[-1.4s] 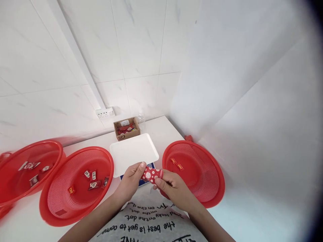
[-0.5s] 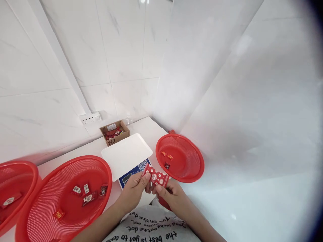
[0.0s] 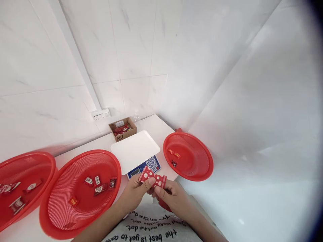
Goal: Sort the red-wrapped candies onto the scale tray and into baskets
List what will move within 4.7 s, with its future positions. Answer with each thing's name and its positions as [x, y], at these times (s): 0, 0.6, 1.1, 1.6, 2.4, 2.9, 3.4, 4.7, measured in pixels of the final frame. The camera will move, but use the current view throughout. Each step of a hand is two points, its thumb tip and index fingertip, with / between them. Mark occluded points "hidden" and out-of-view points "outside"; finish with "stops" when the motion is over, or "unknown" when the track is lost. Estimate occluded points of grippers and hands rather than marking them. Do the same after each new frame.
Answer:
red candy packet with white polka dots: [153, 178] [151, 167] [146, 159] [143, 155] [138, 145] stops
dark red packet with gold lettering: [164, 204] [166, 186] [173, 187] [174, 178] [169, 174] [172, 176] [168, 170] [153, 186]
left hand: [155, 177]/[152, 190] [156, 165]/[154, 171] [149, 154]/[148, 158] [147, 152]/[146, 153] [142, 149]/[135, 147] [172, 164]/[168, 167] [168, 160]/[166, 166] [150, 176]/[149, 182]
right hand: [154, 185]/[152, 197] [157, 170]/[155, 180] [166, 172]/[159, 170] [176, 176]/[166, 170] [170, 176]/[168, 172] [171, 166]/[164, 165] [174, 166]/[172, 177] [162, 181]/[164, 187]

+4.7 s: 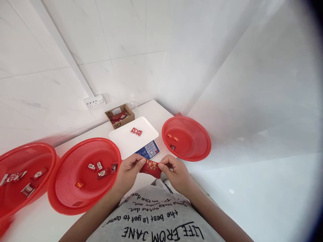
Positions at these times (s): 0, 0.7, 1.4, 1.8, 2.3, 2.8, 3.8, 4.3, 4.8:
dark red packet with gold lettering: [151, 168] [158, 153] [134, 140] [130, 143] stops
left hand: [146, 159]/[146, 165] [154, 143]/[155, 151] [141, 138]/[141, 141] [156, 146]/[156, 147] [156, 146]/[155, 148] [158, 146]/[157, 148] [150, 151]/[148, 155] [137, 158]/[135, 162] [137, 152]/[135, 155]
right hand: [159, 163]/[161, 168] [166, 154]/[168, 162] [175, 146]/[174, 149] [175, 149]/[172, 149] [176, 142]/[171, 139] [169, 140]/[166, 137] [172, 144]/[171, 141] unknown

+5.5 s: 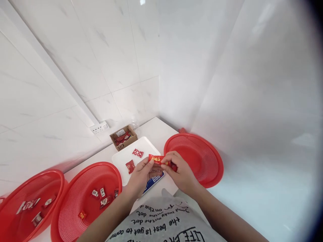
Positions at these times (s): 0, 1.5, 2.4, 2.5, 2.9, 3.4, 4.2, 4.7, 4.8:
small red candy with yellow lettering: [156, 159] [155, 207] [139, 161] stops
small red candy with yellow lettering: hidden hidden [169, 201] [168, 199] [164, 194] [170, 191] [160, 163] [147, 156] [147, 156]
dark red packet with black-and-white picture: [173, 166] outside [177, 208] [176, 205] [173, 198] [185, 191] [184, 164] [180, 167] [178, 169]
left hand: [155, 160]/[158, 162] [139, 207]/[137, 223] [149, 181]/[150, 186] [156, 189]/[158, 195] [168, 193]/[163, 199] [170, 180]/[168, 192] [160, 156]/[161, 166] [153, 157]/[154, 162] [161, 162]/[162, 167]
right hand: [163, 164]/[162, 163] [149, 233]/outside [167, 208]/[161, 200] [169, 207]/[161, 191] [164, 200]/[160, 189] [170, 189]/[176, 203] [175, 162]/[177, 168] [173, 160]/[168, 160] [173, 159]/[167, 157]

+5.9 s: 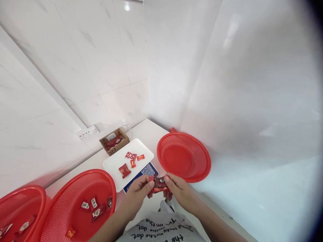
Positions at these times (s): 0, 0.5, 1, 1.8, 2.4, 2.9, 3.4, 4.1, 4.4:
dark red packet with black-and-white picture: [159, 185] [164, 226] outside outside [168, 210] [189, 160] [204, 145] [199, 151] [196, 159]
left hand: [155, 180]/[151, 191] [150, 219]/[154, 233] outside outside [164, 215]/[172, 237] [179, 154]/[181, 183] [197, 139]/[196, 156] [197, 149]/[189, 164] [192, 158]/[185, 175]
right hand: [164, 174]/[163, 188] [175, 220]/[178, 241] outside outside [173, 190]/[186, 212] [204, 151]/[194, 145] [207, 139]/[215, 144] [199, 136]/[212, 150] [197, 141]/[206, 157]

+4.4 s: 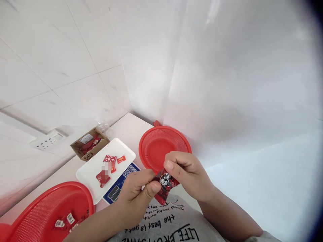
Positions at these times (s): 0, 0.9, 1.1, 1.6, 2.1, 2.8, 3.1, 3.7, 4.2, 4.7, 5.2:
dark red packet with black-and-white picture: [165, 182] outside outside outside outside outside outside outside outside outside outside
left hand: [160, 183]/[154, 200] outside outside unknown
right hand: [165, 160]/[178, 177] outside outside outside outside outside outside [162, 229]/outside [170, 232]/outside outside outside

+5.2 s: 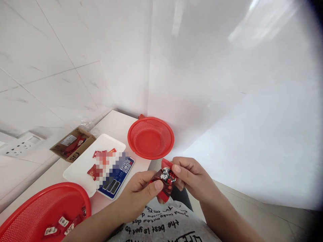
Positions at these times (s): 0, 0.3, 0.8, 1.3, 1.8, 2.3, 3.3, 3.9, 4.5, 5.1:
dark red packet with black-and-white picture: [165, 179] [177, 166] [188, 168] [185, 169] [186, 163] [170, 165] [126, 170] [111, 185] [111, 166] [111, 161]
left hand: [162, 180]/[166, 199] [176, 167]/[178, 185] [188, 169]/[193, 186] [187, 171]/[191, 187] [186, 167]/[189, 182] [170, 158]/[167, 167] [124, 167]/[128, 171] [110, 180]/[114, 176] [101, 174]/[100, 173] [106, 178]/[104, 171]
right hand: [171, 165]/[180, 182] [184, 153]/[191, 168] [192, 154]/[197, 167] [188, 156]/[193, 167] [201, 162]/[186, 163] [167, 172]/[168, 171] [126, 177]/[132, 182] [116, 185]/[120, 185] [114, 166]/[117, 168] [112, 155]/[110, 155]

